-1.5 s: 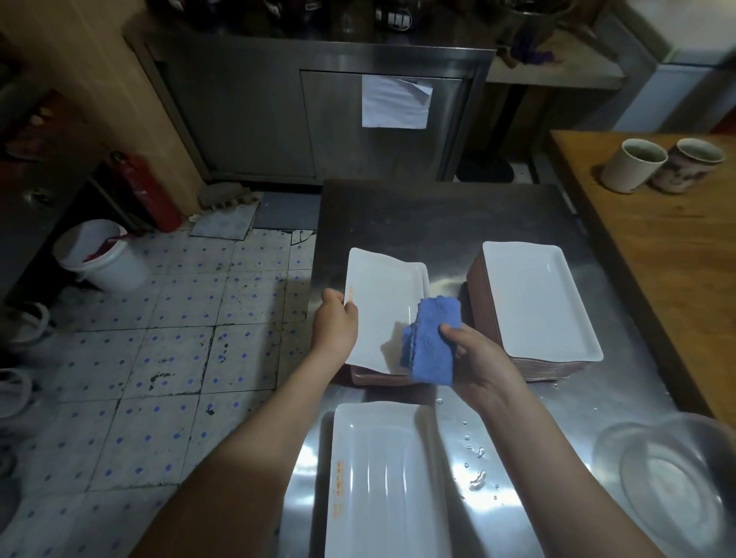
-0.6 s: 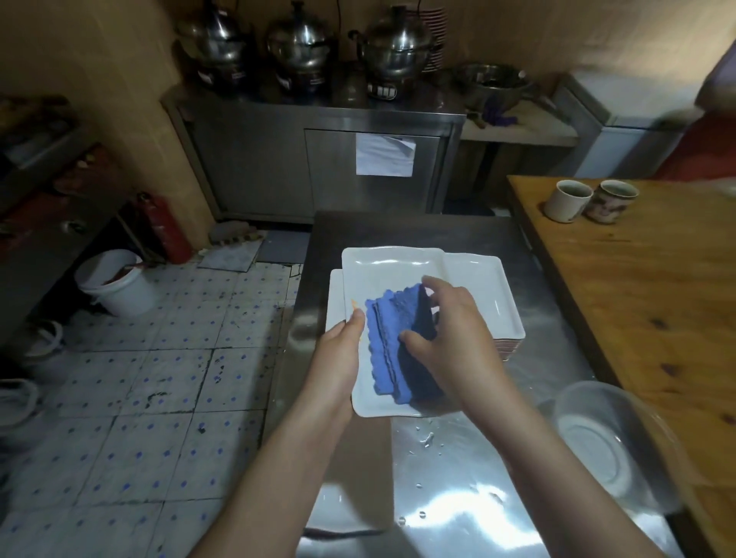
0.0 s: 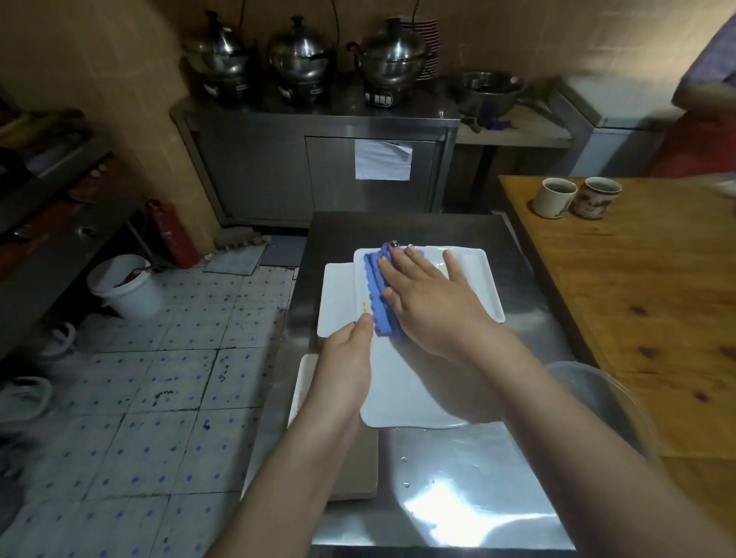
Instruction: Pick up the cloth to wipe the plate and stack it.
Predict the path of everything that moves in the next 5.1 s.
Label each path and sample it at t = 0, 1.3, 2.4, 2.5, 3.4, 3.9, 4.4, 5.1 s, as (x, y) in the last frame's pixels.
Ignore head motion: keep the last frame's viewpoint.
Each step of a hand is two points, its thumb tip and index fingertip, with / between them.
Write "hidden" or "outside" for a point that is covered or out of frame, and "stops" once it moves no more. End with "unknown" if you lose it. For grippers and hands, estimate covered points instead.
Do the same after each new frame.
blue cloth: (385, 288) (385, 293) (377, 258) (358, 270) (379, 289) (381, 301) (372, 315) (346, 317)
white rectangular plate: (421, 339) (373, 318) (374, 305) (369, 305) (359, 299) (355, 284) (347, 295) (338, 308)
left hand: (369, 310)/(395, 330) (324, 285)/(340, 315) (324, 275)/(336, 293) (322, 276)/(339, 295) (314, 271)/(333, 296) (306, 257)/(323, 284) (299, 265)/(310, 288) (292, 281)/(306, 308)
right hand: (386, 281)/(378, 247) (382, 291)/(388, 256) (376, 261)/(381, 233) (358, 271)/(364, 241) (387, 289)/(381, 252) (395, 300)/(382, 260) (379, 319)/(373, 281) (348, 325)/(345, 285)

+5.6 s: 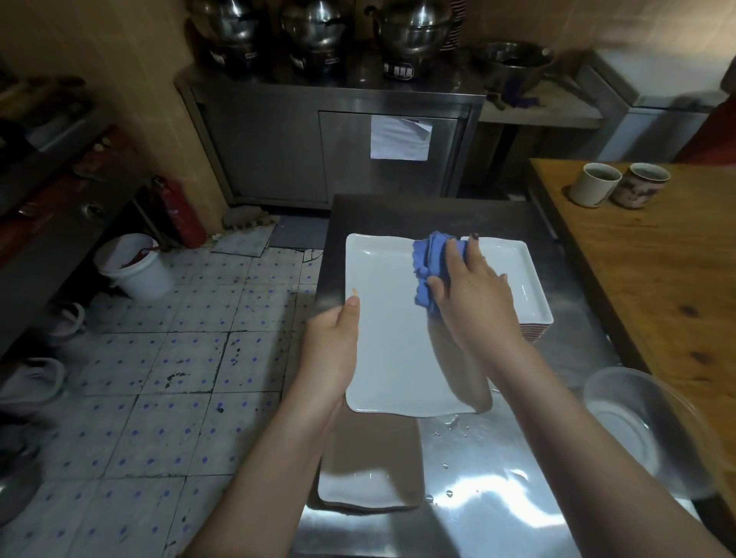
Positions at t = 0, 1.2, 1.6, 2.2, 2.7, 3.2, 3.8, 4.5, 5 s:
blue cloth: (434, 269) (427, 352) (421, 355) (414, 333) (411, 316) (408, 312) (438, 283) (476, 340) (510, 391)
white rectangular plate: (411, 326) (377, 417) (377, 424) (371, 429) stops
white rectangular plate: hidden (384, 293) (384, 293) (384, 293) (384, 293) (379, 290) (384, 282) (459, 339) (514, 411)
left hand: (355, 294)/(374, 324) (344, 394)/(344, 414) (337, 403)/(335, 411) (346, 336)/(336, 333) (367, 290)/(349, 294) (347, 286)/(348, 291) (352, 277)/(350, 283) (417, 313)/(431, 316) (455, 366)/(475, 369)
right hand: (434, 271)/(446, 239) (426, 340)/(438, 327) (420, 345)/(428, 331) (414, 322)/(428, 315) (409, 306)/(418, 304) (411, 303)/(418, 300) (440, 274)/(453, 250) (485, 323)/(487, 287) (529, 390)/(505, 365)

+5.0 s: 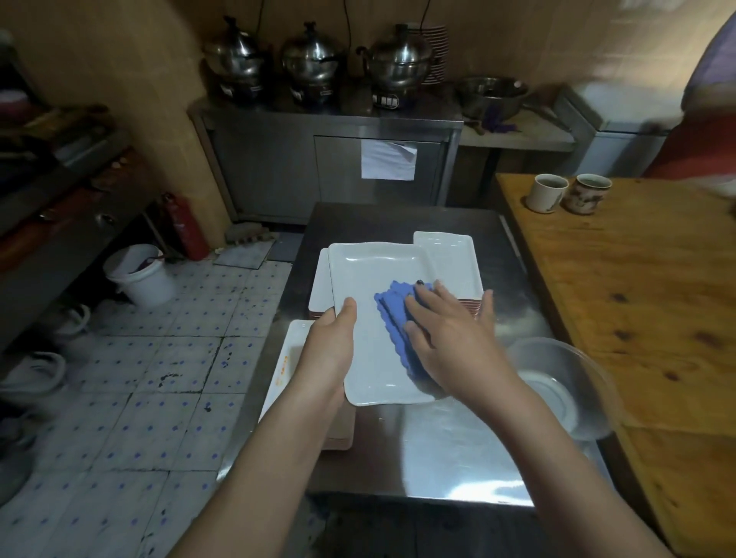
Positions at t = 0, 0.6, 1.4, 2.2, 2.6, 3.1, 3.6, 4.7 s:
blue cloth: (401, 321) (386, 309) (394, 310) (359, 281) (386, 285) (375, 332) (409, 284) (374, 308)
white rectangular plate: (389, 323) (372, 325) (380, 328) (400, 325) (402, 314) (385, 298) (398, 321) (376, 310)
left hand: (351, 294)/(370, 299) (335, 298)/(356, 318) (340, 300)/(359, 323) (339, 281)/(368, 298) (346, 283)/(371, 295) (330, 270)/(357, 293) (344, 281)/(368, 304) (328, 276)/(349, 307)
right hand: (409, 315)/(403, 304) (392, 306)/(399, 271) (396, 306)/(405, 279) (367, 281)/(364, 242) (386, 295)/(399, 254) (389, 336)/(387, 299) (416, 291)/(421, 260) (375, 326)/(374, 307)

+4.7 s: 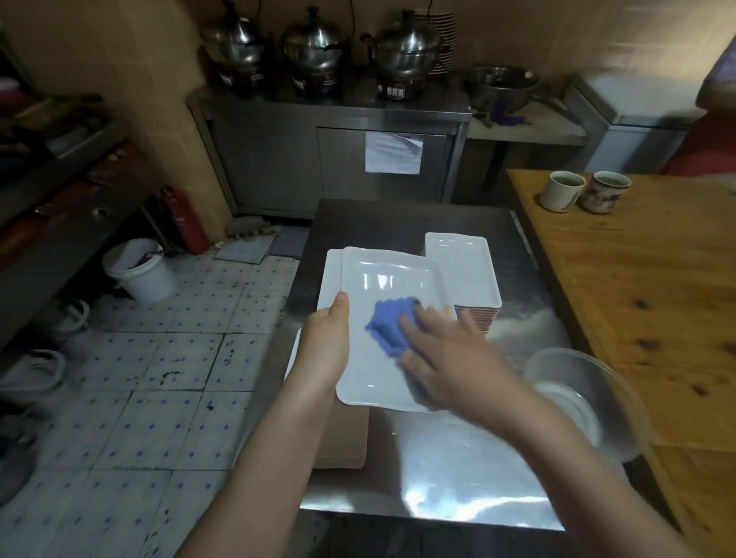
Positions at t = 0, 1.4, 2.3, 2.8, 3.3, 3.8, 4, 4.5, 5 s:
blue cloth: (393, 326) (401, 331) (399, 352) (403, 360) (403, 357) (389, 335) (379, 315) (378, 299) (398, 287)
white rectangular plate: (396, 328) (411, 333) (335, 392) (327, 394) (327, 391) (329, 402) stops
white rectangular plate: (331, 278) (331, 278) (331, 278) (331, 278) (331, 278) (331, 278) (331, 278) (331, 278) (343, 264)
left hand: (343, 290)/(366, 323) (351, 294)/(371, 309) (298, 364)/(312, 389) (290, 376)/(279, 399) (295, 371)/(282, 379) (299, 372)/(277, 382) (311, 343)/(295, 343) (334, 288)/(321, 292) (316, 270)/(315, 275)
right hand: (396, 348)/(391, 323) (406, 327)/(418, 315) (395, 340)/(401, 354) (400, 345)/(403, 354) (400, 340)/(403, 351) (392, 317)/(395, 330) (382, 297)/(384, 311) (379, 281)/(383, 293) (401, 272)/(404, 280)

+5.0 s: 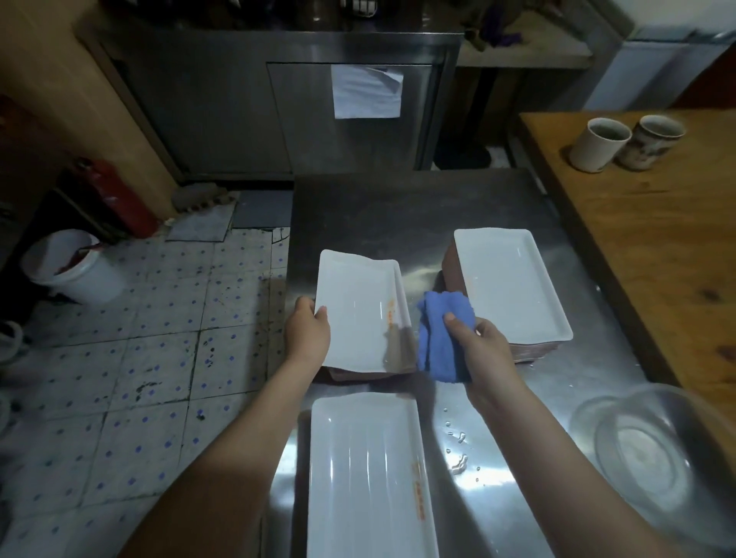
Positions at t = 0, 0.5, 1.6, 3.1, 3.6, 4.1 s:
blue cloth: (444, 335) (479, 324) (441, 418) (434, 353) (431, 321) (431, 288)
white rectangular plate: (363, 312) (393, 316) (515, 480) (442, 482) (449, 439) (435, 419)
left hand: (318, 305)/(318, 313) (346, 309)/(344, 315) (413, 417)/(450, 415) (346, 401)/(387, 438) (359, 374)/(399, 396) (352, 362)/(393, 378)
right hand: (446, 313)/(451, 324) (478, 298)/(485, 299) (457, 458)/(430, 394) (440, 370)/(433, 325) (436, 329)/(432, 288) (428, 310)/(442, 255)

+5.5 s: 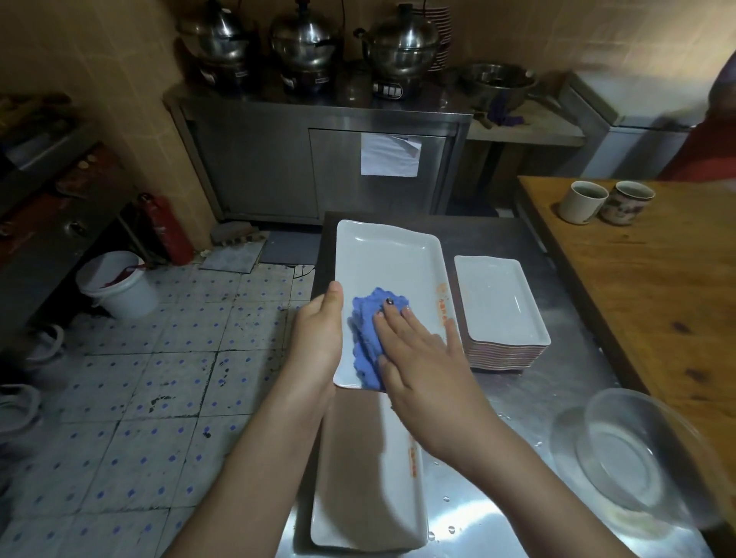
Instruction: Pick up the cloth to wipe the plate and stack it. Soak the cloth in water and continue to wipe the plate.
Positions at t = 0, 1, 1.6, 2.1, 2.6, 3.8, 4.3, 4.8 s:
blue cloth: (371, 334) (384, 311) (389, 292) (390, 311) (410, 329) (447, 395) (444, 407) (452, 411)
white rectangular plate: (394, 307) (404, 333) (420, 352) (410, 351) (391, 353) (369, 465) (371, 456) (371, 457)
left hand: (338, 278)/(363, 299) (351, 308)/(376, 329) (364, 316)/(389, 339) (354, 320)/(379, 342) (342, 327)/(364, 354) (315, 445)/(308, 482) (324, 440)/(313, 460) (335, 404)/(325, 413)
right hand: (387, 345)/(371, 298) (382, 328)/(378, 295) (384, 307)/(379, 282) (396, 323)/(385, 304) (412, 355)/(403, 350) (443, 391)/(446, 375) (445, 398)/(448, 386) (452, 396)/(462, 388)

